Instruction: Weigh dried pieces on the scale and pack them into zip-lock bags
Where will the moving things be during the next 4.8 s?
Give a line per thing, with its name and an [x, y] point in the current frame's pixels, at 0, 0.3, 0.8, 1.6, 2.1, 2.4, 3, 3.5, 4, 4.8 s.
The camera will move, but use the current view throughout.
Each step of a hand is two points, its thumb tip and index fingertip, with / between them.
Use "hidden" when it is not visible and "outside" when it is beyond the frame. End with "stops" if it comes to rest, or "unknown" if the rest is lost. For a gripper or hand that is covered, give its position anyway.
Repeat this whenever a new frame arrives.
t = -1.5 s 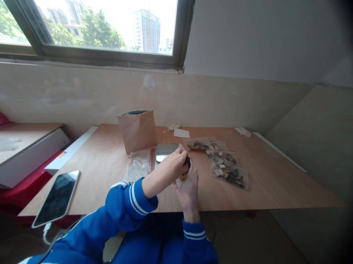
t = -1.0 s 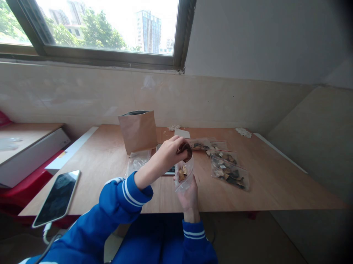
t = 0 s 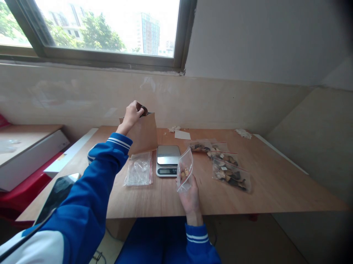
clear zip-lock bag: [185, 171] [185, 171] [189, 173] [189, 174] [190, 174] [190, 174] [191, 174] [197, 179] [187, 179] [186, 180]
small brown dried piece: hidden hidden hidden [134, 167] [134, 167] [134, 167] [146, 114] hidden hidden hidden
left hand: [142, 110]/[142, 109] [141, 113]/[142, 109] [145, 112]/[143, 112] [147, 114]/[144, 111] [141, 110]/[138, 112] [139, 158]/[136, 160] [144, 120]/[144, 118] [147, 113]/[148, 114] [191, 178]/[190, 183] [187, 184]/[183, 184]
right hand: [189, 171]/[185, 164] [188, 171]/[185, 164] [192, 171]/[187, 164] [192, 171]/[186, 164] [192, 172]/[187, 164] [191, 172]/[187, 164] [193, 172]/[187, 165] [197, 173]/[190, 164] [196, 172]/[188, 166] [191, 172]/[184, 169]

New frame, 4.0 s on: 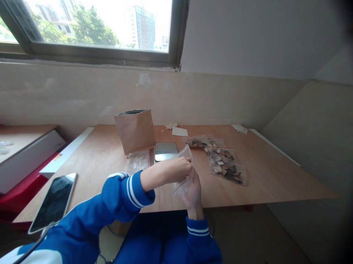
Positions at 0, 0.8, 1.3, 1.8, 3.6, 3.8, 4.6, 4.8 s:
clear zip-lock bag: [184, 175] [184, 176] [185, 180] [188, 182] [178, 177] [168, 171] [138, 163] [137, 166]
few dried pieces: hidden hidden [187, 177] [186, 166] hidden hidden hidden hidden
left hand: [187, 173]/[187, 178] [184, 179]/[181, 179] [184, 181]/[183, 180] [185, 169]/[184, 167] [177, 170]/[177, 171] [163, 164]/[165, 166] [133, 157]/[134, 158] [131, 159]/[128, 158]
right hand: [192, 167]/[185, 162] [188, 167]/[181, 165] [187, 173]/[185, 169] [186, 171]/[186, 166] [175, 172]/[173, 165] [191, 167]/[178, 165] [184, 171]/[182, 169] [192, 171]/[190, 171]

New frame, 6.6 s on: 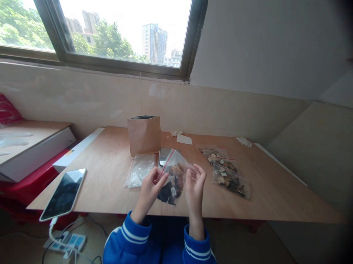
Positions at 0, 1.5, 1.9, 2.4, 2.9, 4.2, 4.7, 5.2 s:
clear zip-lock bag: [173, 178] [168, 177] [156, 160] [151, 158] stops
handful of brown dried pieces: hidden [164, 173] [155, 161] [153, 160] [151, 159] [156, 145] [142, 115] [144, 111]
left hand: [168, 174]/[163, 180] [151, 169]/[163, 168] [147, 155]/[154, 153] [145, 157]/[150, 155] stops
right hand: [189, 170]/[192, 167] [186, 172]/[181, 176] [170, 162]/[166, 157] [148, 154]/[144, 156] [147, 162]/[147, 159] [156, 137]/[158, 139] [138, 112]/[139, 112] [139, 108]/[141, 109]

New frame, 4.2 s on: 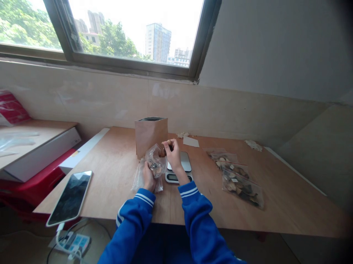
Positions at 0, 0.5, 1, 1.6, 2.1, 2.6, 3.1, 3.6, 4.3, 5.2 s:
handful of brown dried pieces: [164, 150] [150, 117] [151, 113] hidden hidden hidden hidden hidden hidden hidden
handful of dark and tan dried pieces: hidden hidden hidden hidden [154, 164] [152, 164] [153, 163] [154, 159] [164, 111] [158, 118]
right hand: [165, 141]/[167, 143] [146, 114]/[147, 114] [147, 110]/[149, 111] [153, 119]/[153, 122] [158, 132]/[152, 136] [153, 171]/[149, 166] [153, 175]/[150, 167] [153, 166]/[150, 163] [161, 109]/[163, 106] [157, 118]/[155, 121]

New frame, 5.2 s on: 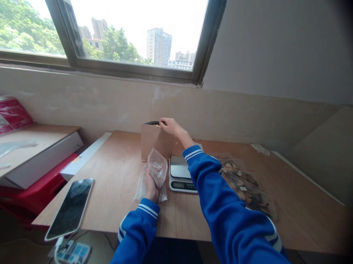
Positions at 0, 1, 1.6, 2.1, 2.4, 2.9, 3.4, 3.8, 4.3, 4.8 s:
clear zip-lock bag: [157, 168] [154, 170] [157, 169] [157, 169] [157, 168] [156, 169] [159, 168] [166, 172] [154, 179] [153, 184]
small dried piece: hidden hidden hidden [159, 175] [158, 140] [154, 123] hidden hidden hidden hidden
right hand: [161, 123]/[159, 126] [147, 133]/[161, 141] [161, 157]/[158, 160] [159, 187]/[160, 183] [158, 143]/[158, 142] [152, 123]/[151, 124] [155, 142]/[158, 141] [178, 154]/[175, 159] [198, 181]/[197, 179] [237, 196]/[235, 193]

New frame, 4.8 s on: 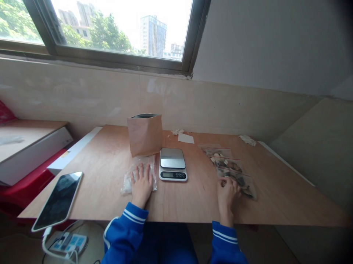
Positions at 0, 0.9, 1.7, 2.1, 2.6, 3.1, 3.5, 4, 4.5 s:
clear zip-lock bag: [238, 185] [180, 186] [170, 186] [169, 189] [180, 186] [164, 182] [153, 166] [149, 164] [143, 163]
handful of brown dried slices: hidden hidden hidden hidden hidden hidden hidden [150, 163] [151, 155]
left hand: [151, 175]/[149, 165] [175, 181]/[170, 186] [170, 181]/[172, 186] [170, 183]/[167, 193] [159, 181]/[155, 192] [151, 173]/[165, 176] [147, 159]/[154, 161] [143, 161]/[147, 162] [141, 161]/[145, 162]
right hand: [222, 182]/[221, 180] [189, 177]/[193, 171] [172, 182]/[166, 180] [172, 184]/[165, 187] [197, 176]/[190, 178] [180, 174]/[179, 172] [158, 162]/[156, 160] [144, 170]/[149, 163] [148, 162]/[148, 156]

